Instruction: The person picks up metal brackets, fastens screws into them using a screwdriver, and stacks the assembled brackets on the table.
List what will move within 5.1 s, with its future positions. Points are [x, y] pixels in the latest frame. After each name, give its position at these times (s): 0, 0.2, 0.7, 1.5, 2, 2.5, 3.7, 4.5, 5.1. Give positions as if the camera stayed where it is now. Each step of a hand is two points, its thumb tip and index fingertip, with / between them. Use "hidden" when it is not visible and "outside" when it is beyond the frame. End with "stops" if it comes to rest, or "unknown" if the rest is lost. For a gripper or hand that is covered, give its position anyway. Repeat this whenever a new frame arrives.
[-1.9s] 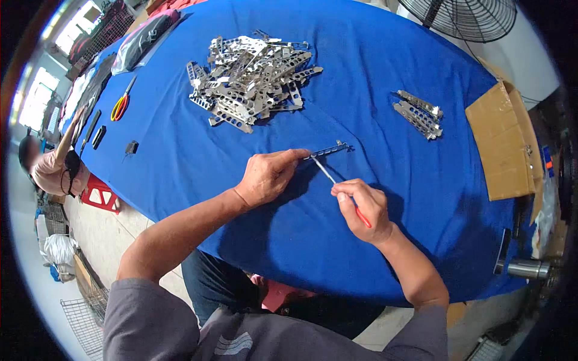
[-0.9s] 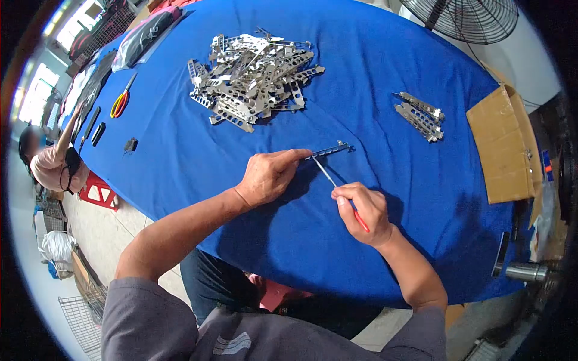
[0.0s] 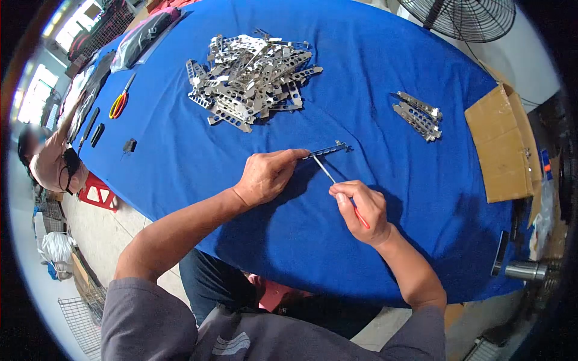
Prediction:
right hand: [338, 194]/[337, 189] [340, 192]/[339, 187] [338, 194]/[339, 190] [339, 194]/[340, 190] [337, 193]/[337, 188] [341, 199]/[342, 197] [328, 199]/[330, 192] [327, 201]/[333, 191] [324, 205]/[331, 192]

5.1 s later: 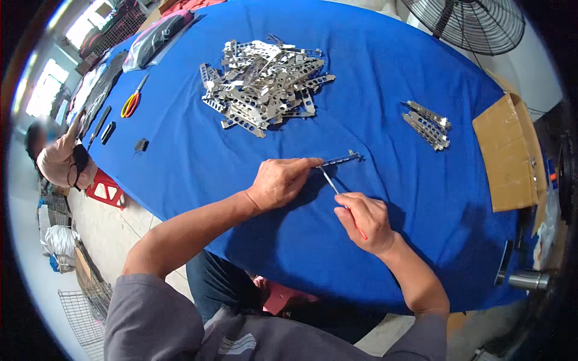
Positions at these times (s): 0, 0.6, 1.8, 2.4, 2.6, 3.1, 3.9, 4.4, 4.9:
red-handled metal tool: [342, 201] [344, 204] [338, 216] [338, 212] stops
perforated metal bracket: [337, 162] [338, 161] [429, 140] [437, 145] stops
left hand: [306, 172]/[319, 161] [305, 172]/[318, 163] [416, 133]/[415, 118] outside outside outside [428, 268]/[451, 221] [279, 118]/[284, 95] [271, 123]/[267, 112]
right hand: [334, 211]/[341, 199] [338, 209]/[342, 200] [330, 224]/[342, 225] [333, 222]/[340, 218] [333, 221]/[339, 218] [330, 222]/[340, 222] [332, 221]/[344, 223] [331, 221]/[338, 218] [332, 221]/[339, 218]

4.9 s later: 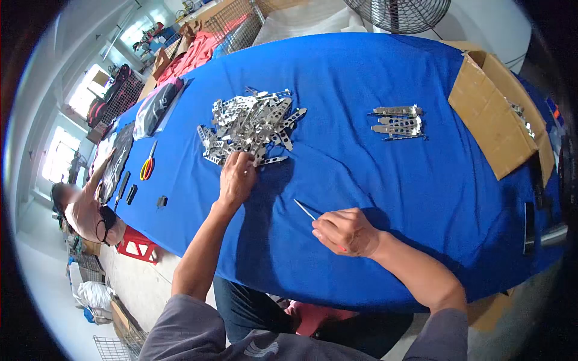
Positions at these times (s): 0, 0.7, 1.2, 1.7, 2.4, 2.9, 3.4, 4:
red-handled metal tool: [319, 223] [318, 223] [318, 221] [322, 221] [339, 195] stops
left hand: [257, 164]/[252, 156] [284, 129]/[281, 112] [277, 144]/[270, 132] [269, 159]/[275, 140] [248, 209]/[259, 196] [244, 184]/[250, 176] [292, 175]/[297, 160] [249, 172]/[249, 166]
right hand: [315, 232]/[321, 229] [317, 231]/[320, 228] [316, 230]/[321, 227] [318, 229]/[323, 226] [340, 193]/[336, 197] stops

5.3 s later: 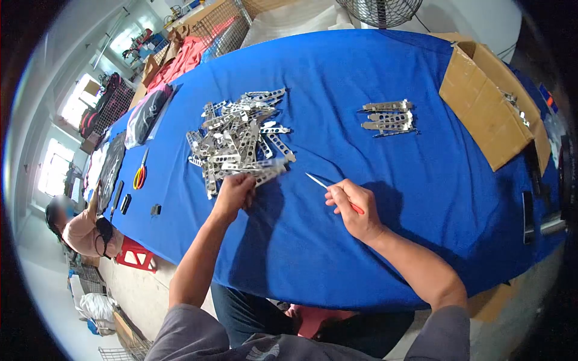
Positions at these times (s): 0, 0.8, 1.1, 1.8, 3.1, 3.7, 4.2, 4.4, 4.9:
red-handled metal tool: [334, 193] [334, 193] [334, 193] [322, 200] stops
perforated metal bracket: [266, 176] [282, 185] [281, 182] [290, 185] stops
left hand: [255, 176]/[255, 190] [264, 194]/[269, 190] [259, 188]/[263, 182] [269, 197]/[276, 188] [272, 201]/[279, 187] stops
right hand: [334, 187]/[329, 192] [332, 187]/[330, 194] [333, 187]/[330, 194] [321, 202]/[320, 200] stops

